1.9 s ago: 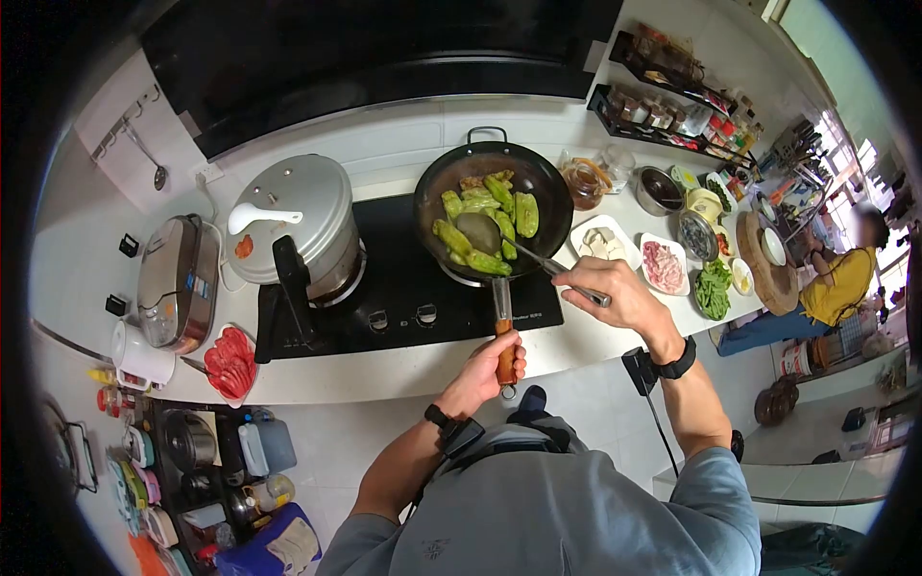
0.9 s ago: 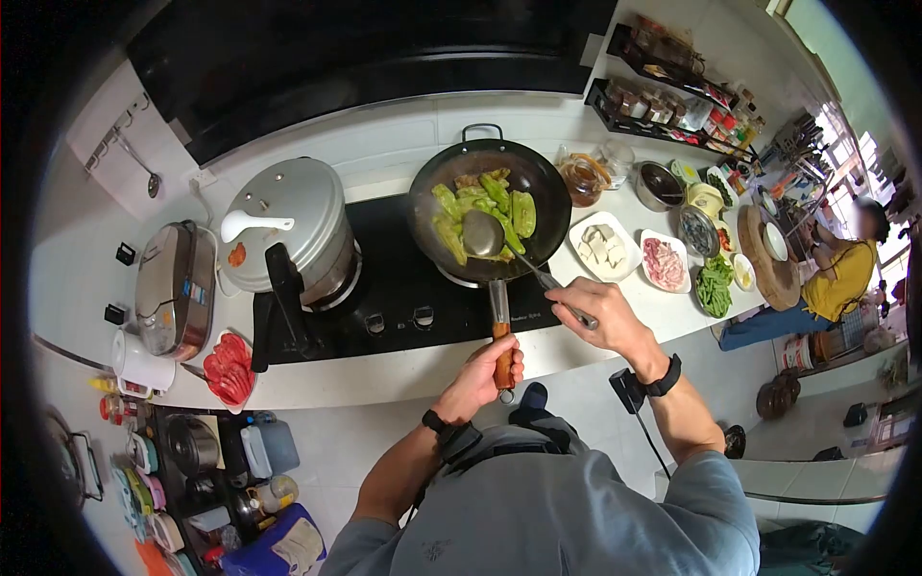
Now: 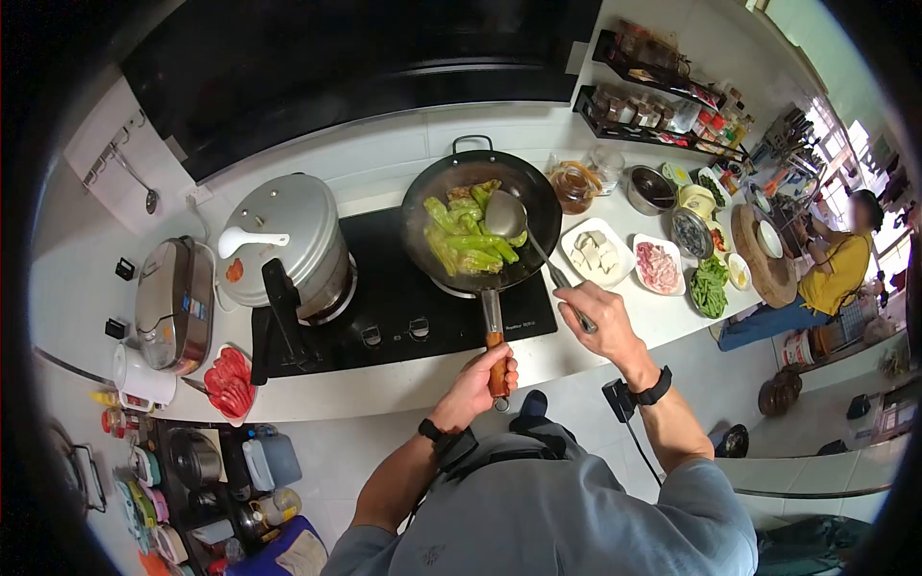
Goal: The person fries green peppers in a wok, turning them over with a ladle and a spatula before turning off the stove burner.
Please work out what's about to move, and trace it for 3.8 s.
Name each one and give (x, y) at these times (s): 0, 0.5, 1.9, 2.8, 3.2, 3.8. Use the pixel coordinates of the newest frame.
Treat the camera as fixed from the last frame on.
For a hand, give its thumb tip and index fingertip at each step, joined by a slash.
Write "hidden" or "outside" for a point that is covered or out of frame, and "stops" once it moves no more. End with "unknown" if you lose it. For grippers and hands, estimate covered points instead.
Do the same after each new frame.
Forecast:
metal ladle: (534, 245) (518, 258) (533, 259) (536, 245) (520, 251) (503, 278)
right hand: (566, 307)/(560, 295) (568, 298)/(560, 287) (565, 290)/(563, 292) (557, 303)/(556, 300) (548, 318)/(549, 313) (538, 353)/(538, 348)

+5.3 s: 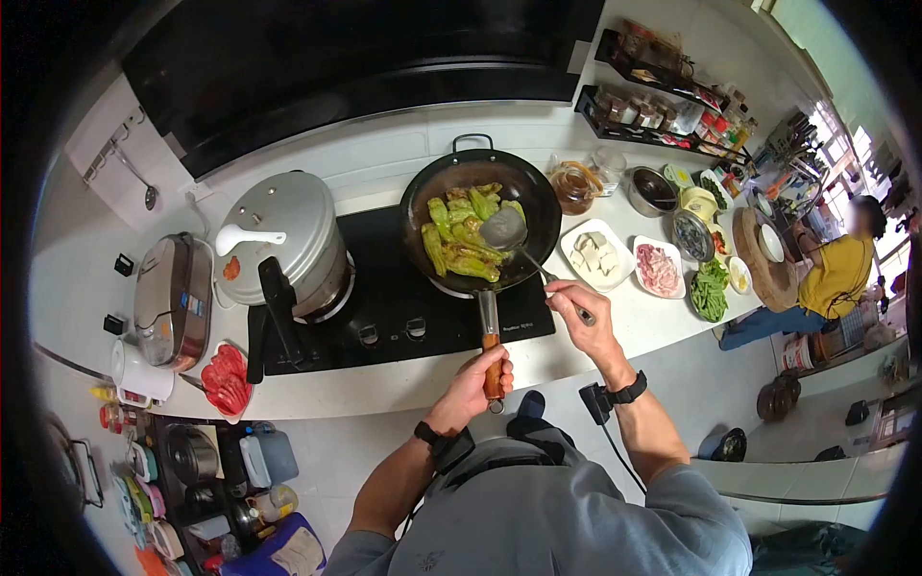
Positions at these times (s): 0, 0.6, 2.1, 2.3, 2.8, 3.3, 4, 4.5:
metal ladle: (530, 259) (515, 256) (529, 228) (531, 231) (532, 239) (526, 238) (510, 246) (509, 246)
right hand: (555, 298)/(551, 297) (543, 277)/(536, 283) (546, 278)/(546, 276) (548, 277)/(549, 274) (544, 277)/(544, 276) (530, 266)/(530, 264) (536, 272)/(533, 276) (558, 245)/(546, 254)

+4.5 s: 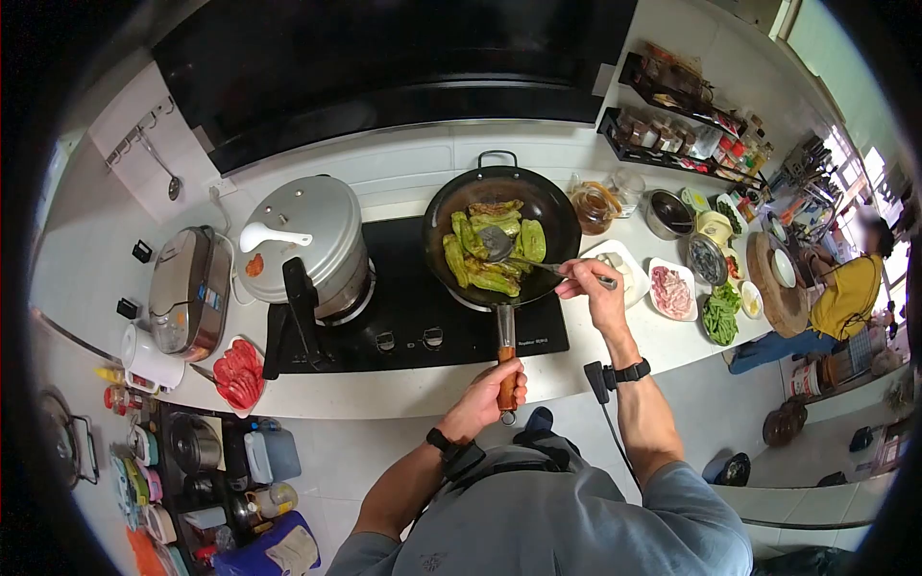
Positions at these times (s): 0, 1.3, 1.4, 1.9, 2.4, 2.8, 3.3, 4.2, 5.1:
metal ladle: (530, 262) (539, 287) (546, 282) (522, 293) (526, 286) (530, 284) (542, 272) (535, 259) (545, 227)
right hand: (577, 264)/(565, 272) (573, 321)/(578, 318) (575, 323)/(580, 320) (568, 288)/(560, 302) (580, 276)/(569, 293) (572, 288)/(562, 303) (585, 279)/(575, 294) (573, 231)/(564, 254) (540, 273)/(549, 270)

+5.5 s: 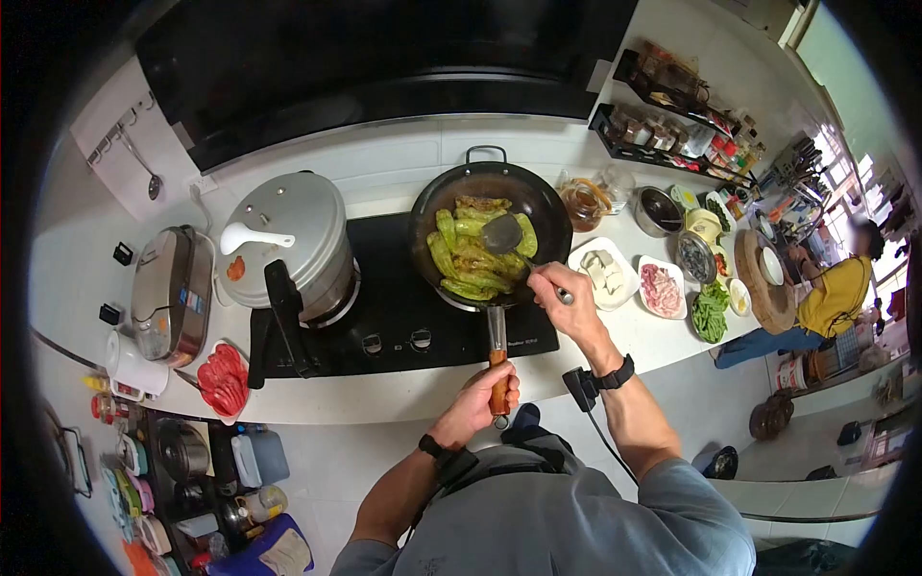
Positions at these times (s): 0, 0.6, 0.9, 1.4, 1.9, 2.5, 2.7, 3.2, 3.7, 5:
metal ladle: (523, 258) (518, 256) (569, 240) (550, 255) (530, 261) (544, 249) (536, 249) (562, 259) (540, 262) (514, 247)
right hand: (535, 279)/(538, 283) (536, 283)/(538, 287) (561, 293)/(566, 289) (567, 305)/(572, 304) (544, 316)/(547, 309) (548, 308)/(550, 299) (543, 303)/(544, 294) (562, 302)/(564, 295) (546, 291)/(553, 290) (531, 291)/(537, 295)

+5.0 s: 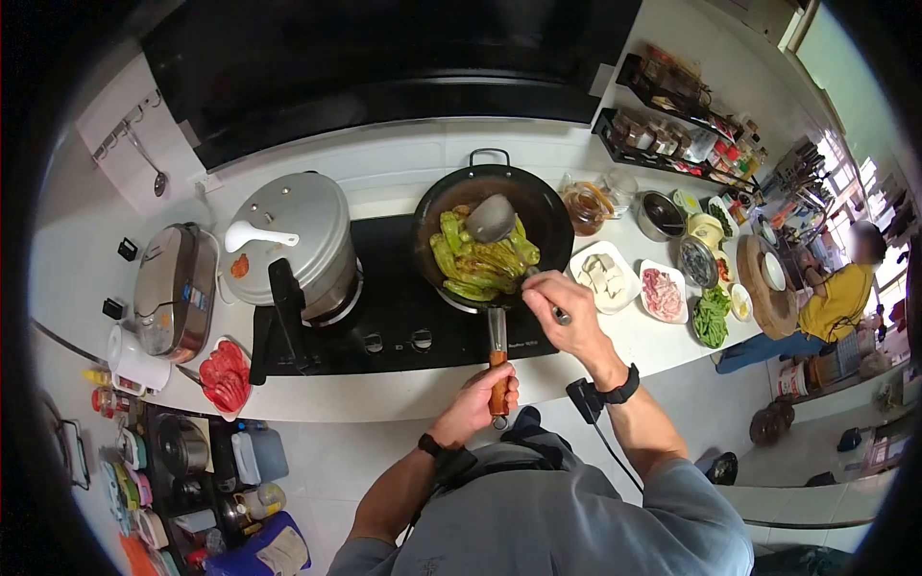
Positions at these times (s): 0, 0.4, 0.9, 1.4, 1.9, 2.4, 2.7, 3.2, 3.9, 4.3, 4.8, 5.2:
metal ladle: (514, 249) (499, 254) (493, 253) (486, 257) (503, 252) (493, 253) (509, 244) (493, 260) (497, 252) (501, 253) (500, 282) (536, 267)
right hand: (531, 293)/(537, 297) (504, 297)/(510, 299) (510, 299)/(516, 300) (512, 302)/(517, 303) (516, 295)/(521, 295) (501, 296)/(507, 298) (509, 291)/(515, 292) (503, 299)/(506, 300) (519, 274)/(515, 282) (529, 270)/(519, 283) (534, 297)/(524, 306) (563, 286)/(554, 296)

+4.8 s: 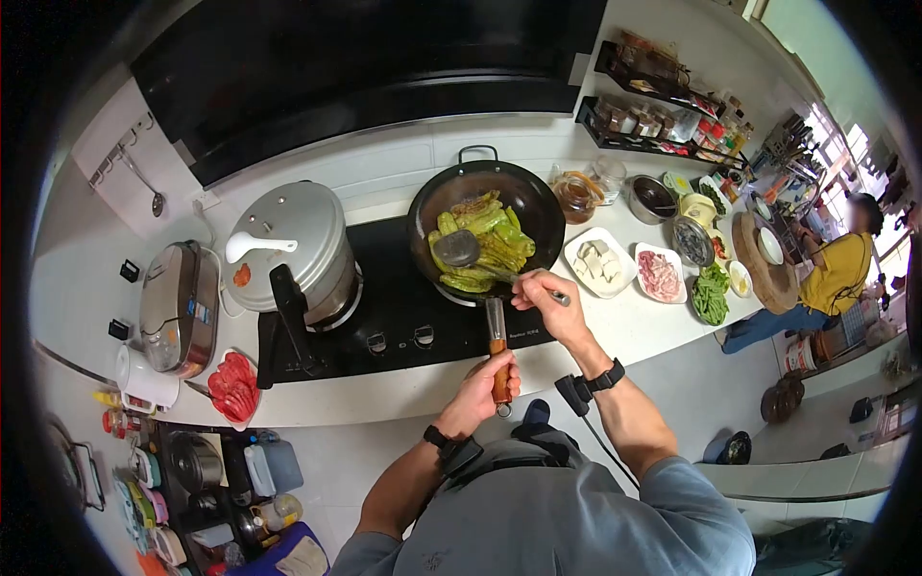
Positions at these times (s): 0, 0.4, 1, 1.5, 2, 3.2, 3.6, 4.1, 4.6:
metal ladle: (493, 269) (527, 253) (515, 287) (543, 260) (520, 237) (489, 247) (546, 252) (529, 266) (524, 264)
right hand: (527, 282)/(518, 291) (555, 270)/(547, 280) (559, 316)/(554, 323) (583, 279)/(575, 292) (560, 249)/(550, 261) (529, 258)/(521, 270) (579, 263)/(570, 278) (574, 273)/(562, 264) (580, 269)/(569, 260)

